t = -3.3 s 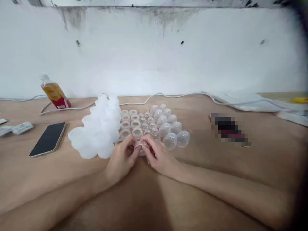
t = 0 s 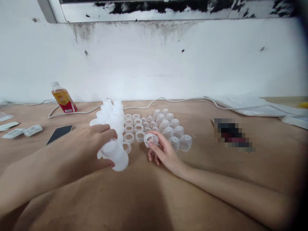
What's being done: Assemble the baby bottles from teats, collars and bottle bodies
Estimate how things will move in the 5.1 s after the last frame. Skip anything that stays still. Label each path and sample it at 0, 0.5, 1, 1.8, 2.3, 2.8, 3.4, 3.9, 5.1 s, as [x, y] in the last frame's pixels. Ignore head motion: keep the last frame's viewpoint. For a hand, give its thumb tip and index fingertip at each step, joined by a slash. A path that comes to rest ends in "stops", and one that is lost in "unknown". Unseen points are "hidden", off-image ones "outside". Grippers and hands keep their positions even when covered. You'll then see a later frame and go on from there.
clear collar with teat: [151, 140] [155, 140] [154, 136] [157, 137] [154, 138] [154, 139] [154, 138] [155, 141] [140, 123]
frosted baby bottle body: hidden [140, 153] [141, 150] [139, 145] [138, 144] [138, 144] [137, 143] [140, 145] [132, 140]
clear domed bottle cap: [185, 142] [185, 142] [185, 142] [185, 142] [185, 142] [185, 142] [185, 142] [185, 142] [159, 118]
right hand: [149, 142]/[147, 135] [162, 136]/[156, 132] [159, 135]/[157, 124] [161, 146]/[150, 132] [156, 137]/[149, 129] [156, 136]/[153, 139] [156, 148]/[147, 132] [151, 136]/[162, 148] [167, 119]/[159, 109]

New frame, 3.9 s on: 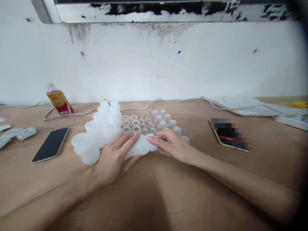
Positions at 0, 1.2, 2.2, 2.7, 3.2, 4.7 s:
clear collar with teat: [152, 142] [137, 124] [147, 132] [149, 136] [150, 140] [193, 100]
frosted baby bottle body: [137, 147] [129, 142] [132, 147] [132, 154] [135, 153] [188, 111]
clear domed bottle cap: [185, 140] [155, 119] [156, 129] [156, 133] [157, 136] [195, 97]
left hand: [139, 153]/[142, 133] [133, 136]/[134, 136] [141, 146]/[141, 137] [140, 144]/[142, 154] [146, 153]/[145, 147] [143, 186]/[149, 160]
right hand: [148, 138]/[159, 150] [164, 120]/[156, 110] [161, 134]/[149, 121] [161, 139]/[149, 126] [163, 144]/[150, 129] [164, 145]/[159, 121]

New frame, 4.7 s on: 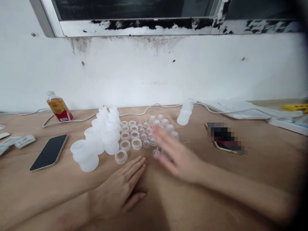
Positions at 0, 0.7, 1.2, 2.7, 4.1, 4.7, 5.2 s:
translucent screw collar: [121, 157] [121, 157] [123, 156] [134, 153] [138, 156] [141, 158] [141, 159]
clear silicone teat: [156, 153] [156, 153] [157, 154] [151, 151] [140, 154] [141, 157] [141, 158]
left hand: [142, 195]/[148, 167] [138, 201]/[145, 167] [128, 173]/[133, 166] [133, 159]/[135, 144] [137, 163]/[139, 153] [138, 158]/[138, 157] [139, 158]/[141, 157]
right hand: [162, 152]/[156, 128] [148, 189]/[140, 166] [160, 158]/[153, 153] [153, 154]/[144, 144] [141, 157]/[138, 145] [144, 156]/[141, 155] [144, 155]/[141, 154]

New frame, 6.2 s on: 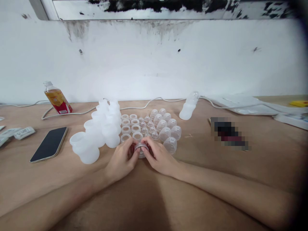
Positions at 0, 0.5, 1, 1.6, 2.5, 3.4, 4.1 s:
frosted baby bottle body: [85, 148] [85, 148] [85, 148] [85, 148] [85, 148] [137, 145] [133, 148]
translucent screw collar: [141, 150] [142, 151] [142, 153] [141, 155] [142, 144] [150, 135] [150, 133]
clear silicone teat: [141, 153] [142, 155] [142, 157] [141, 157] [141, 140] [151, 129] [156, 130]
left hand: [139, 149]/[140, 150] [139, 152]/[139, 152] [139, 158]/[141, 155] [138, 158]/[140, 156] [92, 152]/[65, 133] [138, 151]/[135, 144] [136, 148]/[135, 145]
right hand: [144, 149]/[141, 148] [146, 153]/[140, 149] [147, 155]/[142, 151] [145, 157]/[139, 152] [143, 150]/[137, 138] [155, 137]/[151, 123] [151, 136]/[155, 129]

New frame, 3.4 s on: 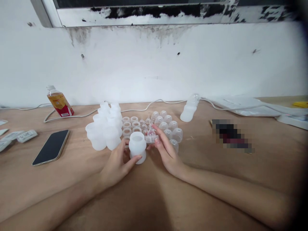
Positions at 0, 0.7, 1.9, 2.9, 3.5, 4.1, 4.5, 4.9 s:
frosted baby bottle body: [138, 148] [134, 151] [136, 154] [136, 155] [132, 149] [130, 149] [132, 149] [133, 151]
clear domed bottle cap: [173, 146] hidden hidden hidden [159, 156] [155, 136] stops
translucent screw collar: [151, 138] [151, 136] [153, 149] [152, 145] [143, 137] [139, 133] [143, 137] [147, 141]
clear silicone teat: [152, 132] [157, 133] hidden hidden [150, 130] [143, 126] [148, 132] [152, 137]
left hand: [139, 155]/[135, 147] [137, 151]/[136, 149] [140, 160]/[142, 149] [137, 161]/[137, 145] [132, 151]/[132, 142] [131, 146]/[131, 139] [132, 150]/[133, 140] [135, 154]/[136, 142]
right hand: [156, 140]/[152, 126] [152, 139]/[156, 132] [151, 144]/[146, 144] [151, 139]/[151, 145] [158, 155]/[157, 151] [163, 133]/[158, 131] [165, 133]/[160, 128] [161, 136]/[155, 129]

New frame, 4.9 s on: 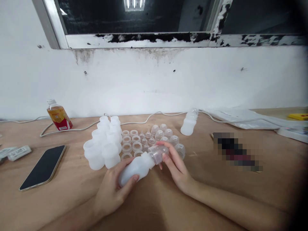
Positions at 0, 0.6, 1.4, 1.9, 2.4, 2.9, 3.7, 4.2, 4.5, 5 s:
frosted baby bottle body: [134, 171] [136, 183] [191, 132] [198, 134] stops
clear domed bottle cap: [157, 154] [160, 160] [207, 115] [205, 117] [205, 119] [205, 122] stops
translucent screw collar: [148, 160] [153, 166] [199, 118] [201, 121] [202, 123] [203, 126] stops
clear silicone teat: [154, 155] [158, 161] [207, 115] [205, 117] [205, 119] stops
translucent screw collar: [138, 154] [138, 154] [138, 154] [138, 154] [138, 154] [138, 154] [138, 154] [139, 174] [137, 165] [138, 164]
clear silicone teat: hidden hidden [150, 157] [150, 157] [150, 157] [150, 157] [150, 157] [147, 169] [148, 168] [151, 158]
left hand: [135, 175]/[137, 160] [139, 173]/[144, 170] [142, 182]/[150, 179] [145, 192]/[150, 186] [142, 196]/[150, 181] [140, 202]/[143, 170] [138, 181]/[143, 171] [145, 182]/[147, 163] [139, 173]/[139, 161] [140, 169]/[139, 157]
right hand: [164, 155]/[157, 145] [158, 172]/[154, 155] [193, 125]/[195, 111] [196, 126]/[204, 116] [183, 123]/[187, 104] [150, 194]/[139, 173] [151, 169]/[146, 156] [150, 164]/[147, 165] [149, 172]/[144, 165] [151, 163]/[149, 155]

